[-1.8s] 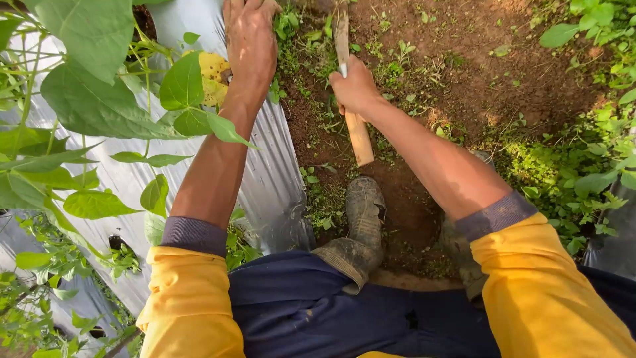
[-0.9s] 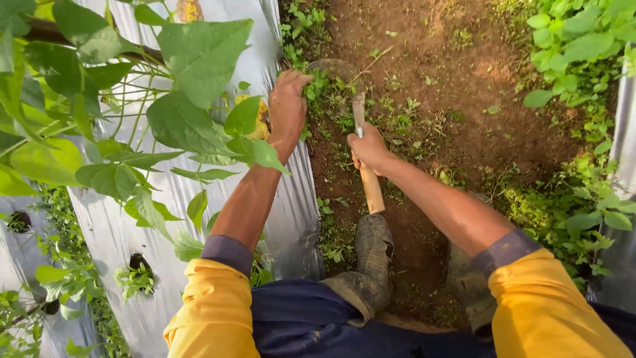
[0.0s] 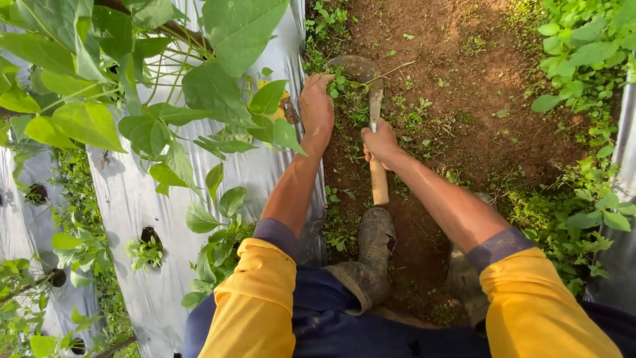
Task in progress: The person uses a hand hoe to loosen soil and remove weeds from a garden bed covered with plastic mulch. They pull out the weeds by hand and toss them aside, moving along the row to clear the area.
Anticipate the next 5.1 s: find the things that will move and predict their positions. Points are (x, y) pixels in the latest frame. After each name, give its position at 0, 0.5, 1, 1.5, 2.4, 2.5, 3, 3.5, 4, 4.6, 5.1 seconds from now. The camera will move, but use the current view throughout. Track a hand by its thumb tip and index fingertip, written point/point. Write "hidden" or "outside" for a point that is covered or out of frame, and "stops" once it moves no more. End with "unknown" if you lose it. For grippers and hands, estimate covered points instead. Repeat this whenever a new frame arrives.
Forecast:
curved hand hoe with wooden handle: (375, 121) (402, 105) (389, 121) (409, 113) (457, 153) (455, 154) (441, 175) (417, 154) (446, 155) (476, 59) (458, 83)
bunch of cut weeds: hidden hidden (384, 131) (384, 131) (396, 149) (395, 154) (384, 159) (371, 171) (388, 151) stops
left hand: (317, 94)/(333, 76) (374, 124)/(378, 114) (317, 95)/(322, 70) (325, 96)/(334, 73) (404, 179)/(393, 158) (403, 185)/(393, 167) (408, 181)/(376, 157) (368, 155)/(354, 138) (349, 132)/(353, 132) (410, 172)/(377, 148) (416, 173)/(383, 145)
right hand: (365, 130)/(375, 125) (392, 111)/(396, 111) (387, 134)/(387, 116) (400, 124)/(404, 118) (449, 164)/(460, 158) (447, 164)/(450, 164) (437, 190)/(438, 196) (413, 164)/(421, 175) (437, 163)/(439, 172) (465, 67)/(462, 81) (451, 92)/(448, 105)

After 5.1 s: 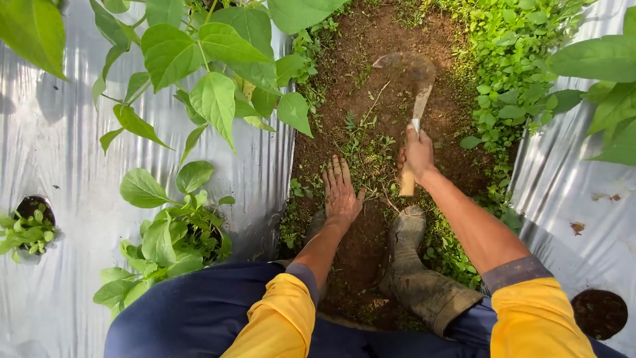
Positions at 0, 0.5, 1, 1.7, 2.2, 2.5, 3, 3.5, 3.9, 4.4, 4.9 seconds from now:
curved hand hoe with wooden handle: (415, 121) (397, 155) (412, 158) (432, 178) (422, 183) (419, 180) (405, 178) (418, 159) (448, 109) (457, 53) (445, 102)
bunch of cut weeds: (366, 159) (366, 159) (366, 159) (374, 153) (372, 139) (371, 147) (372, 154) (361, 143) stops
left hand: (366, 189)/(344, 159) (364, 194)/(346, 161) (354, 187)/(344, 164) (369, 156)/(349, 126) (371, 168)/(358, 142) (383, 172)/(371, 146) (378, 189)/(365, 165) (371, 190)/(359, 166) (398, 198)/(353, 170) (395, 204)/(351, 167) (395, 203)/(351, 168)
right hand: (409, 126)/(404, 137) (395, 162)/(392, 173) (406, 163)/(402, 172) (420, 188)/(431, 196) (416, 185)/(409, 185) (408, 186)/(409, 184) (398, 177)/(400, 175) (390, 188)/(407, 185) (418, 145)/(428, 143) (436, 73)/(447, 73) (413, 130)/(427, 122)

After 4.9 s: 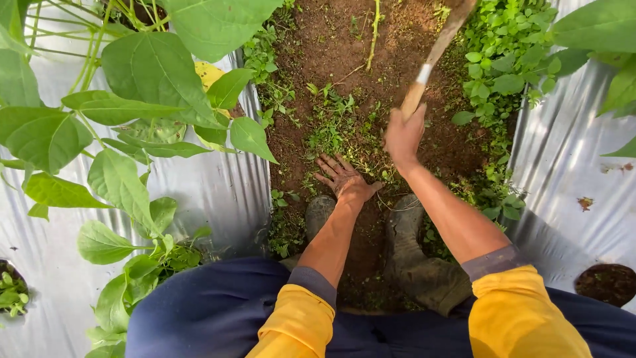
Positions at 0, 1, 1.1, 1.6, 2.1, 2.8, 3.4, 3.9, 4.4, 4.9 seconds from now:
curved hand hoe with wooden handle: (425, 72) (391, 2) outside outside outside outside outside outside outside outside
left hand: (385, 185)/(334, 154) (380, 176)/(328, 147) (380, 176)/(328, 147) (380, 182)/(330, 149) (371, 161)/(336, 133) (374, 171)/(334, 138) (377, 176)/(331, 143) (381, 184)/(333, 149) (385, 183)/(333, 148) (386, 179)/(331, 142)
right hand: (392, 110)/(407, 97) (381, 48)/(381, 49) (386, 28)/(395, 28) (400, 10)/(405, 11) (394, 16)/(397, 17) (409, 27)/(412, 28) (379, 32)/(384, 31) (399, 35)/(401, 34) (406, 31)/(405, 33) (402, 22)/(401, 23)

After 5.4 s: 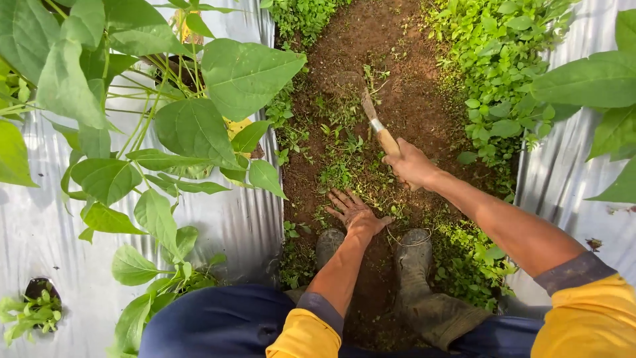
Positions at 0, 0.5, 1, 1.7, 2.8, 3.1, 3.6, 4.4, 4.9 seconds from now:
curved hand hoe with wooden handle: (376, 123) (409, 113) (398, 83) (374, 135) (419, 172) (436, 158) (433, 136) stops
bunch of cut weeds: (350, 159) (350, 159) (350, 159) (350, 159) (350, 159) (358, 148) (364, 167) (369, 123) (384, 157)
left hand: (395, 222)/(347, 187) (395, 223)/(347, 189) (396, 219)/(347, 184) (392, 218)/(343, 185) (342, 224)/(341, 195) (373, 201)/(346, 166) (362, 148)/(333, 104) (366, 115)/(364, 103) (385, 147)/(386, 137)
right hand: (389, 159)/(397, 150) (410, 152)/(414, 150) (400, 119)/(402, 118) (384, 172)/(385, 170) (407, 217)/(428, 204) (419, 203)/(432, 196) (369, 199)/(401, 183) (378, 115)/(372, 106) (393, 149)/(390, 139)

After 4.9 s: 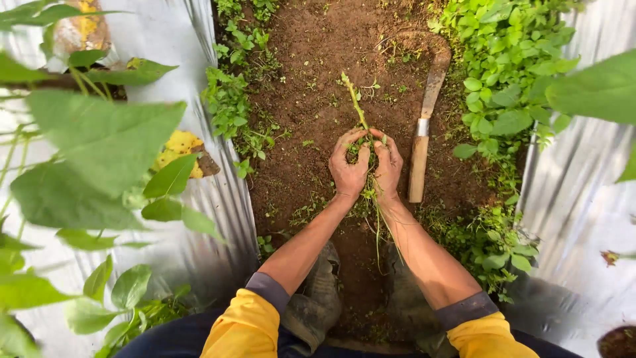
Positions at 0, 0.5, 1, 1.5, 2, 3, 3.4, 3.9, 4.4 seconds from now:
bunch of cut weeds: (365, 154) (368, 203) (365, 222) (368, 214) (357, 217) (356, 244) (353, 215) (359, 157) hidden
left hand: (365, 143)/(366, 131) (369, 209)/(362, 191) (362, 218)/(344, 190) (371, 202)/(363, 186) (354, 186)/(346, 172) (363, 277)/(348, 223) (340, 237)/(342, 206) (325, 176)/(351, 128) unknown
right hand: (375, 144)/(371, 132) (374, 192)/(388, 178) (371, 226)/(381, 202) (372, 228)/(374, 208) (364, 232)/(362, 225) (367, 227)/(391, 203) (352, 225)/(375, 204) (382, 161)/(379, 158) unknown

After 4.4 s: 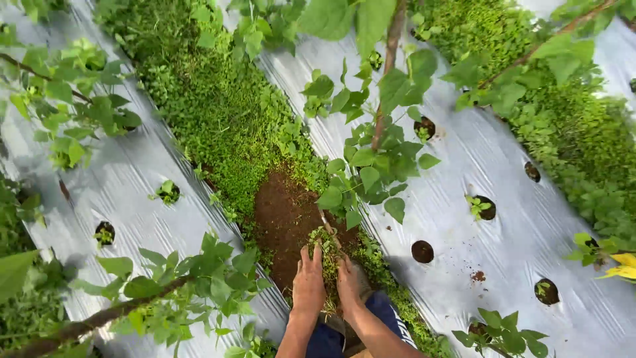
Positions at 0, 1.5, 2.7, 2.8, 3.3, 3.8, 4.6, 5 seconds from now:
bunch of cut weeds: (327, 257) outside outside outside outside hidden hidden hidden
left hand: (312, 289)/(316, 246) outside outside outside outside outside outside outside
right hand: (340, 262)/(342, 256) outside outside outside outside outside outside outside

